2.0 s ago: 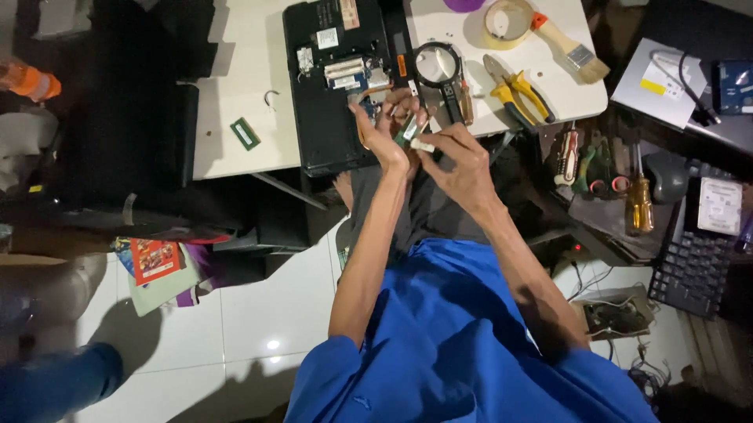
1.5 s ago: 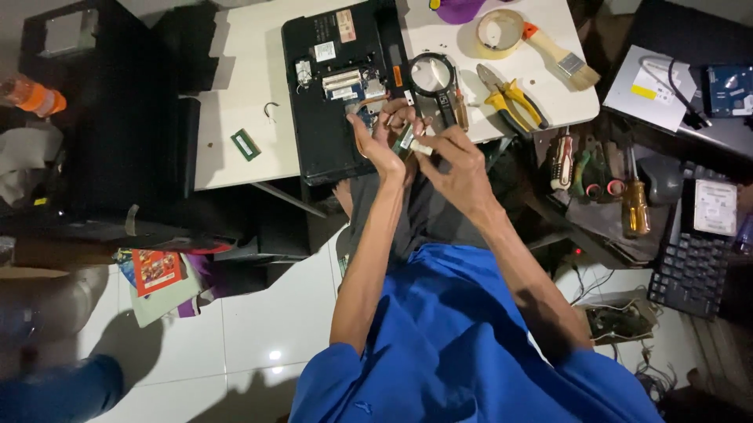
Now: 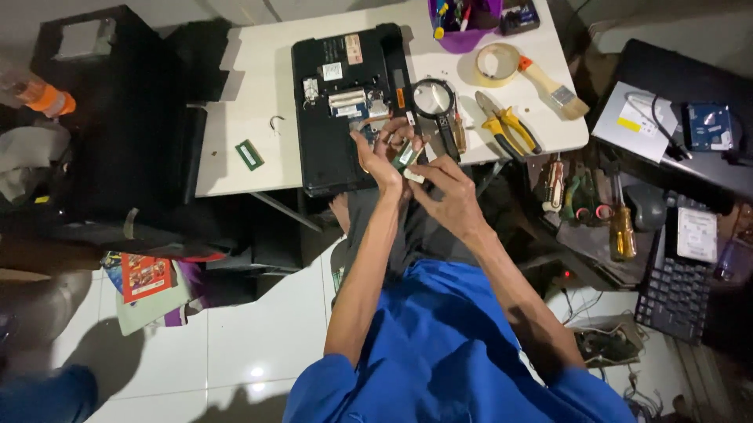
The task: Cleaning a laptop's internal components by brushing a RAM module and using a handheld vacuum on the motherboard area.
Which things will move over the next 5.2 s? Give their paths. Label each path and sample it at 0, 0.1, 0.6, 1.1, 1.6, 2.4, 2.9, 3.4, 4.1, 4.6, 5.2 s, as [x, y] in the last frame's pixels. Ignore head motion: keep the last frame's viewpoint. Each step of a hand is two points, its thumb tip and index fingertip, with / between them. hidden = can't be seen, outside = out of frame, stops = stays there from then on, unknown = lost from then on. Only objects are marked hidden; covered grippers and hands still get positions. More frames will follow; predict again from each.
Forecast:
small white eraser: [414, 176] [415, 177] [423, 165] [421, 167] [415, 175] [452, 161] [467, 146] [483, 132] stops
paintbrush with orange-tipped handle: [553, 88] [553, 88] [553, 88] [553, 88] [553, 88] [553, 88] [553, 88] [547, 78] [504, 133] [465, 163] [472, 163]
left hand: [350, 137]/[403, 121] [351, 136]/[403, 120] [353, 136]/[405, 121] [351, 137]/[404, 121] [351, 132]/[407, 118] [353, 129]/[408, 115] [347, 119]/[404, 112] [365, 107]/[419, 118] [367, 111]/[427, 117] [369, 113]/[437, 119] [361, 116]/[428, 115]
right hand: [411, 180]/[410, 169] [411, 181]/[408, 169] [422, 169]/[418, 158] [419, 172]/[417, 161] [413, 177]/[408, 164] [457, 165]/[457, 156] [479, 137]/[484, 130] [550, 86]/[560, 70] [476, 139]/[483, 133] [439, 169]/[433, 161] [455, 160]/[450, 157]

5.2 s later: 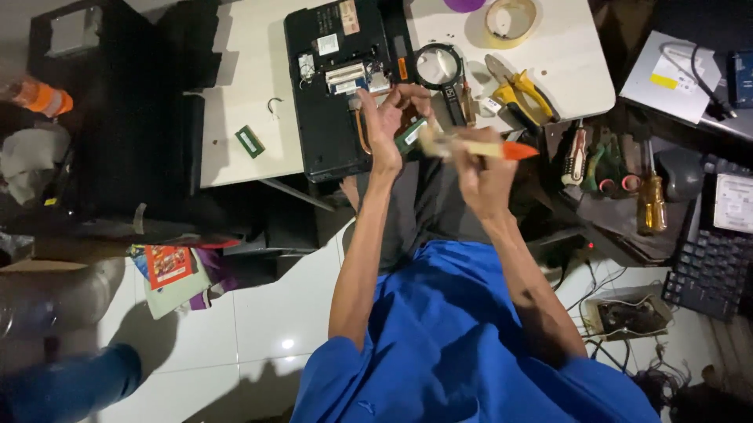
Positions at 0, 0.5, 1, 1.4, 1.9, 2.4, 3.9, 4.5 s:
paintbrush with orange-tipped handle: [474, 147] [465, 134] [469, 146] [432, 176] [463, 151] [458, 154] [458, 156] [530, 72]
left hand: [355, 98]/[429, 92] [347, 104]/[417, 93] [367, 107]/[411, 94] [389, 105]/[420, 95] [378, 102]/[411, 93] [375, 96]/[422, 91] [365, 93]/[428, 83] [333, 72]/[352, 73]
right hand: [460, 140]/[454, 137] [447, 144]/[432, 153] [433, 141]/[439, 142] [423, 159]/[422, 159] [447, 152]/[433, 148] [435, 153]/[437, 162] [433, 151]/[445, 173] [520, 77]/[523, 77]

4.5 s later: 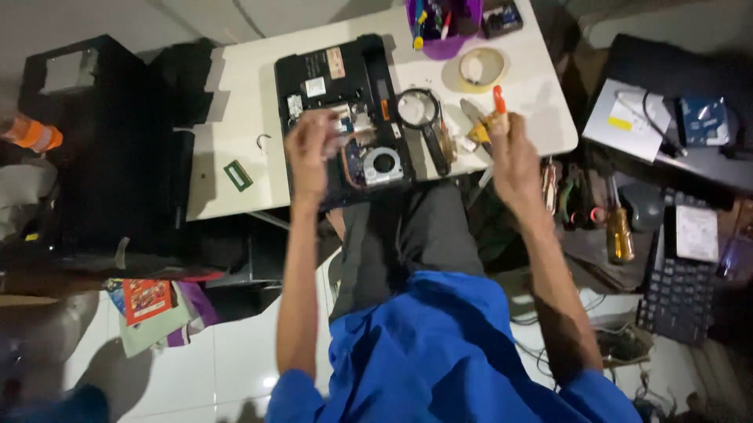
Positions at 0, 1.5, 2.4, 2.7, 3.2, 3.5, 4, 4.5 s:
paintbrush with orange-tipped handle: [500, 120] [530, 81] stops
purple plastic container: [445, 26] [445, 26] [445, 26] [445, 15] [447, 3] [449, 2] [449, 5] [447, 17]
bunch of tools with blue desoldering pump: [428, 22] [428, 22] [426, 18] [435, 36] outside [443, 13] [444, 12] outside
left hand: [321, 117]/[339, 117] [285, 101]/[282, 92] [420, 58]/[415, 24] [413, 50]/[415, 26] [399, 57]/[411, 23] [414, 37]/[420, 25] [435, 46]/[440, 40] [428, 67]/[443, 56]
right hand: [491, 124]/[494, 122] outside [410, 15]/[443, 20] [427, 35]/[440, 8] [467, 5]/[467, 10] [456, 21]/[463, 14] [459, 19]/[457, 15] outside

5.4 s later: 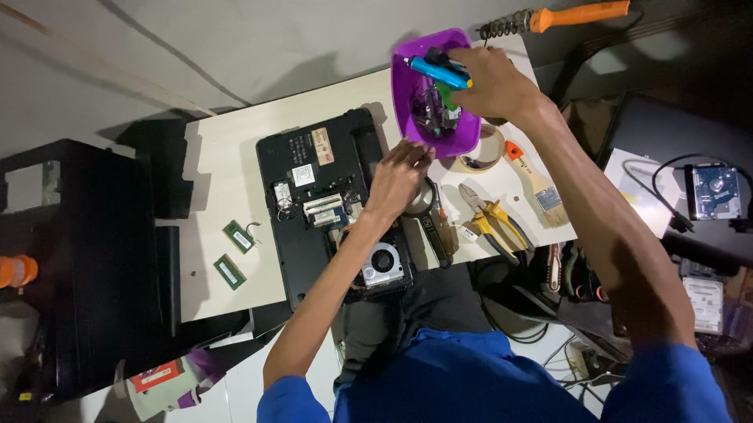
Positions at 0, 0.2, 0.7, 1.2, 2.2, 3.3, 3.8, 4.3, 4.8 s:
purple plastic container: [435, 93] [434, 93] [432, 91] [428, 94] [429, 91] [428, 95] [424, 101] [431, 106] [427, 110]
bunch of tools with blue desoldering pump: [439, 73] [438, 76] [438, 82] [433, 86] [433, 82] [432, 83] [427, 91] [438, 107] [439, 109]
left hand: [417, 164]/[431, 153] [413, 166]/[432, 153] [433, 156]/[433, 159] [439, 113]/[433, 118] [423, 112]/[431, 114] [418, 108]/[415, 121] [385, 105]/[398, 101] [395, 108]/[389, 96] [391, 113]/[387, 106]
right hand: [458, 99]/[451, 51] [452, 102]/[450, 53] [459, 102]/[445, 61] [458, 106]/[441, 65] [453, 101]/[442, 75] [452, 105]/[440, 70] [451, 110]/[433, 64] [463, 123]/[440, 74] [461, 130]/[444, 82]

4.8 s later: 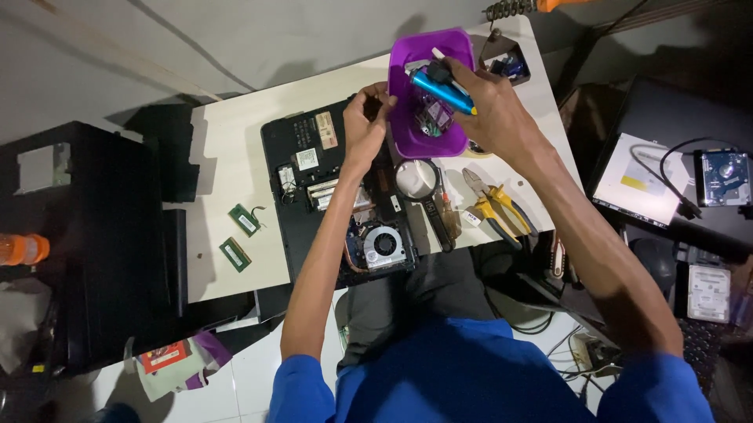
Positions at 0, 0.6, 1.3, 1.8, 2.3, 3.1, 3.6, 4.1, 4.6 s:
purple plastic container: [431, 93] [435, 91] [446, 83] [446, 83] [446, 83] [444, 80] [444, 80] [447, 85] [440, 97]
bunch of tools with blue desoldering pump: [442, 89] [447, 85] [457, 71] [458, 70] [460, 67] [459, 67] [461, 73] [464, 85] [469, 87]
left hand: [395, 96]/[390, 89] [397, 93]/[396, 83] [412, 94]/[421, 105] [422, 106]/[427, 95] [421, 89]/[429, 95] [474, 147]/[468, 170] [430, 143]/[430, 158] [414, 121]/[406, 118] [407, 140]/[395, 137]
right hand: [464, 111]/[447, 62] [467, 105]/[456, 55] [472, 96]/[462, 48] [474, 97]/[466, 52] [476, 92]/[469, 49] [473, 92]/[467, 49] [472, 98]/[464, 59] [472, 105]/[469, 62] [470, 110]/[470, 65]

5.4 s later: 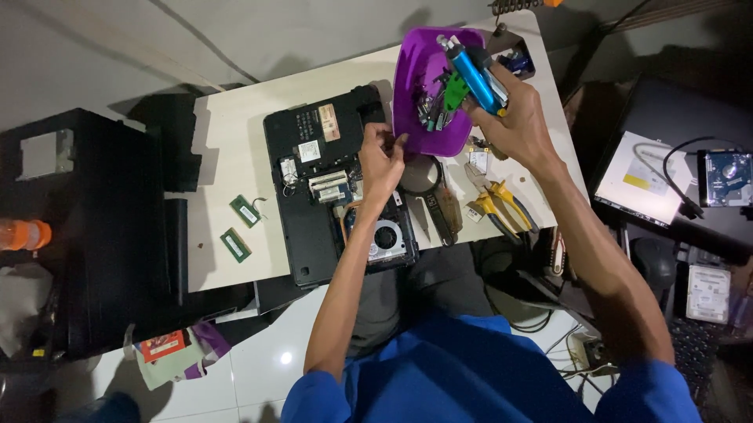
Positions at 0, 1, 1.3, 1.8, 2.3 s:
purple plastic container: [437, 92] [435, 78] stops
bunch of tools with blue desoldering pump: [474, 78] [487, 62] [483, 57] [430, 68] [431, 83]
left hand: [405, 136]/[393, 132] [411, 123]/[398, 121] [411, 116]/[398, 116] [415, 114]/[410, 116] [402, 145]/[396, 133]
right hand: [467, 104]/[471, 68] [466, 95]/[478, 82] [462, 98]/[473, 75] [450, 89]/[447, 62] [452, 98]/[450, 71]

